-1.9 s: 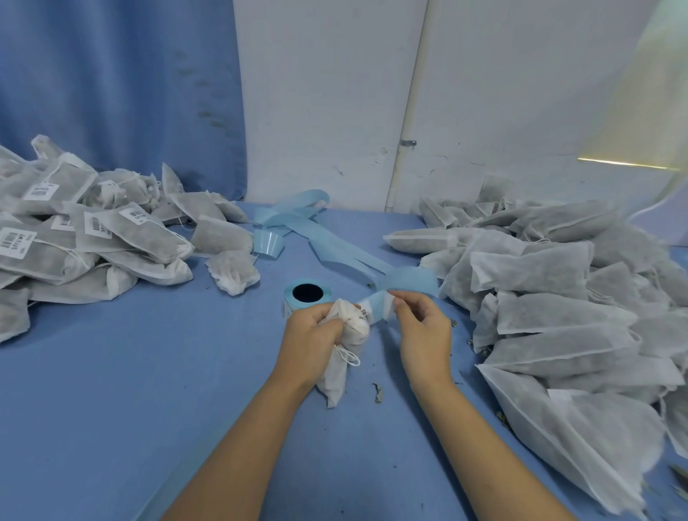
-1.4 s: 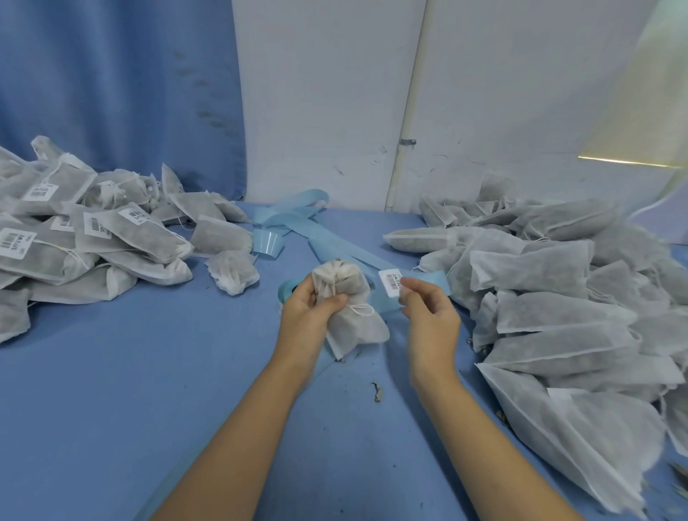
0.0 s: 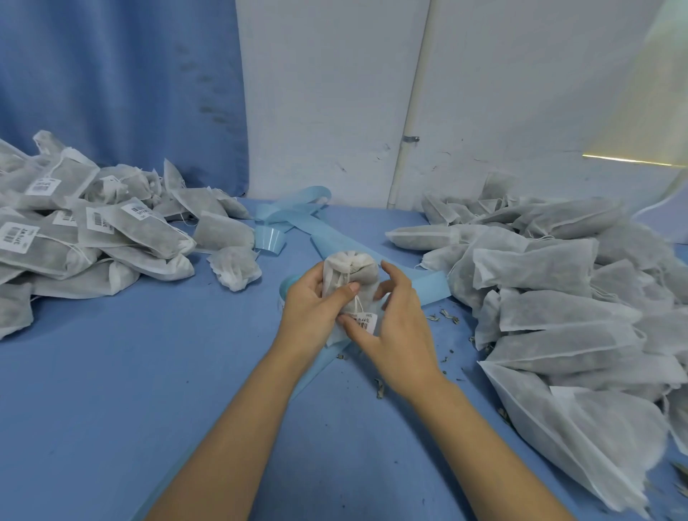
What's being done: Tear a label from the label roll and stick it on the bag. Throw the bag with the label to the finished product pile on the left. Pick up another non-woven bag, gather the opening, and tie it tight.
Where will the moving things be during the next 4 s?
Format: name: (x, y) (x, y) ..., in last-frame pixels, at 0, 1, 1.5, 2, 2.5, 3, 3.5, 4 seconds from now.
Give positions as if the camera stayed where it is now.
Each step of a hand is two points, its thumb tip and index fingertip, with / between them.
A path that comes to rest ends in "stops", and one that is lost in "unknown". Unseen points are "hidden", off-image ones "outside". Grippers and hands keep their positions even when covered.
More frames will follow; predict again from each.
white non-woven drawstring bag: (350, 292) (357, 287) (262, 218) (85, 354) stops
white barcode label: (362, 322) (367, 301) hidden hidden hidden hidden hidden hidden
white non-woven drawstring bag: (427, 237) (427, 237) (427, 237) (427, 237) (427, 237) (418, 236) (408, 231) (381, 266)
left hand: (357, 286)/(358, 266) (367, 290)/(368, 297) (320, 259)/(316, 245) (353, 276)/(362, 261) (360, 229)/(374, 220) (352, 233)/(366, 222) (356, 242)/(368, 227) (374, 267)/(373, 262)
right hand: (336, 314)/(380, 260) (374, 289)/(366, 290) (384, 286)/(374, 291) (387, 287)/(383, 276) (400, 228)/(420, 218) (413, 236)/(413, 236) (410, 255)/(400, 226) (386, 284)/(394, 267)

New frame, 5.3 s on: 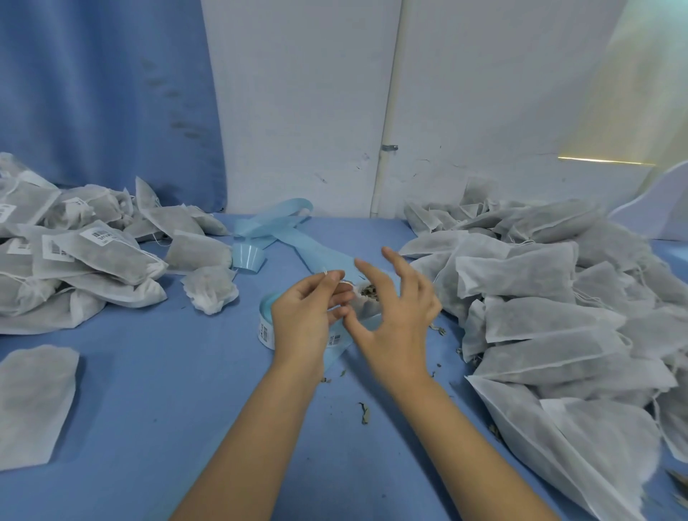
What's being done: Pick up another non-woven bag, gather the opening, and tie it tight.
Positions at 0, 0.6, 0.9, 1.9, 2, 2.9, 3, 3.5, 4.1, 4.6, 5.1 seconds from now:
white non-woven drawstring bag: (362, 302) (364, 308) (365, 310) (365, 291) (364, 288) (339, 264) (338, 273) (343, 284) (333, 284) (345, 292) (347, 296)
left hand: (336, 273)/(343, 274) (336, 266)/(344, 273) (312, 257)/(317, 269) (351, 293)/(359, 305) (355, 296)/(362, 305) (353, 319)/(374, 298) (353, 323)/(372, 303) (347, 301)/(342, 310) (340, 291)/(347, 281) (341, 292)/(346, 301) (339, 284)/(352, 284)
right hand: (346, 300)/(355, 264) (360, 294)/(356, 296) (363, 296)/(358, 300) (372, 298)/(365, 276) (370, 297)/(368, 270) (357, 307)/(350, 308) (353, 308)/(348, 309) (381, 295)/(373, 302) (365, 307)/(343, 274) (363, 296)/(346, 270) (365, 305)/(340, 281)

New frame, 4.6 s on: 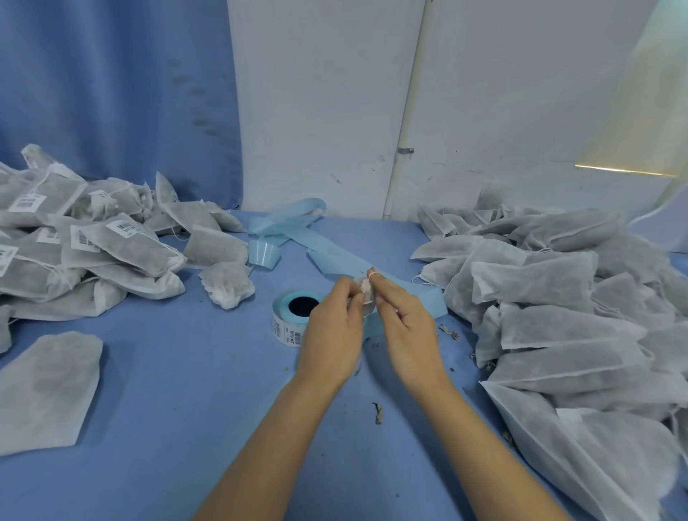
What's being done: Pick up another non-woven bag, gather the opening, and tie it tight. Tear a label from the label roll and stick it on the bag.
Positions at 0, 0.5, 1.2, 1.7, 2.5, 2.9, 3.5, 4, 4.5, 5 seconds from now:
white non-woven drawstring bag: (363, 292) (365, 296) (359, 308) (355, 312) (357, 307) (364, 311) (358, 299) (340, 273) (339, 261) (340, 263)
left hand: (358, 292)/(362, 302) (357, 284)/(370, 285) (337, 282)/(347, 292) (345, 274)/(344, 284) (354, 286)/(365, 287) (362, 295)/(375, 289) (355, 305)/(360, 279) (312, 266)/(322, 261) (292, 263)/(309, 257) (354, 269)/(339, 254)
right hand: (379, 297)/(363, 270) (381, 307)/(356, 282) (378, 304)/(357, 286) (370, 312)/(337, 291) (376, 292)/(364, 278) (386, 282)/(383, 269) (392, 278)/(391, 261) (376, 285)/(375, 272) (363, 282)/(361, 280) (367, 282)/(362, 280)

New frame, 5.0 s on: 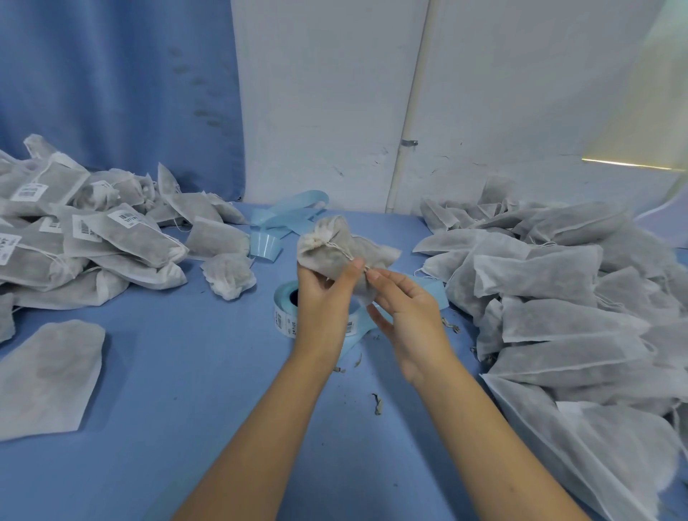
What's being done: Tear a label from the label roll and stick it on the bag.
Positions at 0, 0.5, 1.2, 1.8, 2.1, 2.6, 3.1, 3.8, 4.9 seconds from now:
white non-woven drawstring bag: (342, 255) (337, 264) (349, 339) (355, 339) (355, 335) (350, 322) (349, 289) (353, 292) (379, 271)
white barcode label: (349, 325) (349, 325) hidden hidden hidden (405, 289) (401, 292) (364, 316) (395, 280)
blue label roll with backing strip: (292, 307) (292, 307) (302, 301) (310, 301) (308, 300) (297, 301) (304, 305) (313, 310) (313, 310)
left hand: (356, 261)/(340, 245) (339, 256)/(330, 246) (330, 308)/(327, 320) (347, 325)/(354, 324) (347, 324)/(345, 319) (335, 313)/(344, 309) (351, 282)/(347, 262) (358, 286)/(351, 264) (387, 286)/(385, 283)
right hand: (369, 273)/(364, 272) (373, 316)/(362, 299) (395, 305)/(389, 301) (377, 301)/(374, 290) (384, 296)/(378, 291) (423, 291)/(418, 284) (414, 292)/(419, 267) (376, 303)/(382, 264) (379, 272)/(374, 276)

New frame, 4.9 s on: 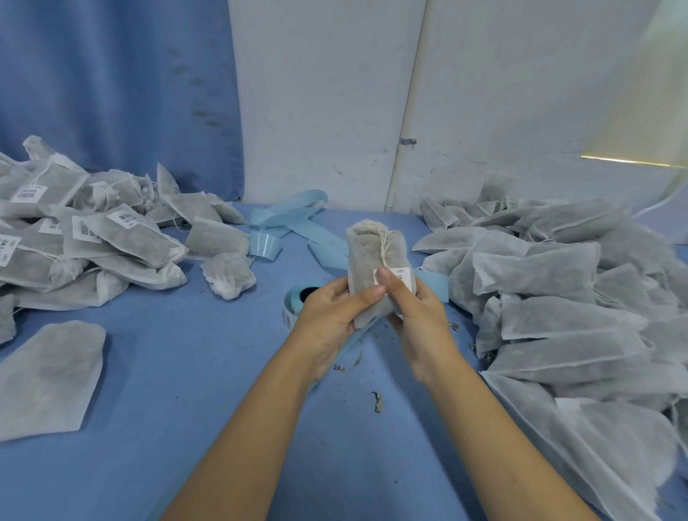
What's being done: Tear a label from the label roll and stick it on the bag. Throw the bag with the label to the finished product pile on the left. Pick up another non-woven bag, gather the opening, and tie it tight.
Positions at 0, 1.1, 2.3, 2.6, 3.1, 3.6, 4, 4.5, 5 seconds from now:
white non-woven drawstring bag: (378, 270) (195, 183) (179, 210) stops
white barcode label: (394, 278) (193, 163) (160, 206) stops
white non-woven drawstring bag: (536, 272) (536, 272) (543, 266) (484, 248) (391, 266) (394, 276) (400, 282) (399, 272) (399, 278)
left hand: (386, 284)/(384, 281) (327, 261)/(294, 241) (476, 281)/(497, 271) (420, 239)/(433, 215) (370, 279)/(395, 259) (339, 271)/(349, 247) (373, 269)/(375, 269) (356, 260)/(361, 264) (370, 268)/(377, 274)
right hand: (378, 270)/(373, 275) (384, 298)/(377, 286) (431, 304)/(427, 288) (419, 299)/(414, 288) (382, 298)/(396, 261) (381, 295)/(393, 266) (377, 284)/(417, 247) (418, 281)/(406, 260) (371, 290)/(386, 246)

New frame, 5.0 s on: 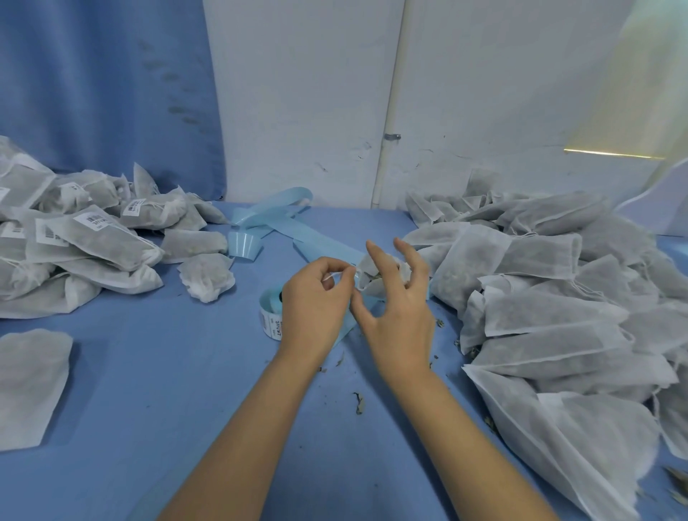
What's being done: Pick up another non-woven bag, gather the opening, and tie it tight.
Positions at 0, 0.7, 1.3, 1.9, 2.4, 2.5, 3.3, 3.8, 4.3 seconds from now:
white non-woven drawstring bag: (376, 276) (379, 285) (385, 283) (371, 269) (357, 255) (359, 255) (346, 261) (340, 266) (320, 268)
left hand: (350, 266)/(356, 272) (335, 265)/(344, 272) (305, 278)/(306, 269) (354, 295)/(368, 301) (354, 303)/(375, 283) (351, 308)/(374, 288) (354, 309)/(347, 329) (350, 285)/(344, 296) (353, 281)/(359, 268)
right hand: (351, 288)/(365, 243) (363, 283)/(364, 285) (368, 300)/(368, 300) (372, 291)/(376, 248) (362, 285)/(354, 293) (357, 291)/(352, 295) (363, 292)/(354, 298) (375, 288)/(370, 303) (373, 299)/(358, 266)

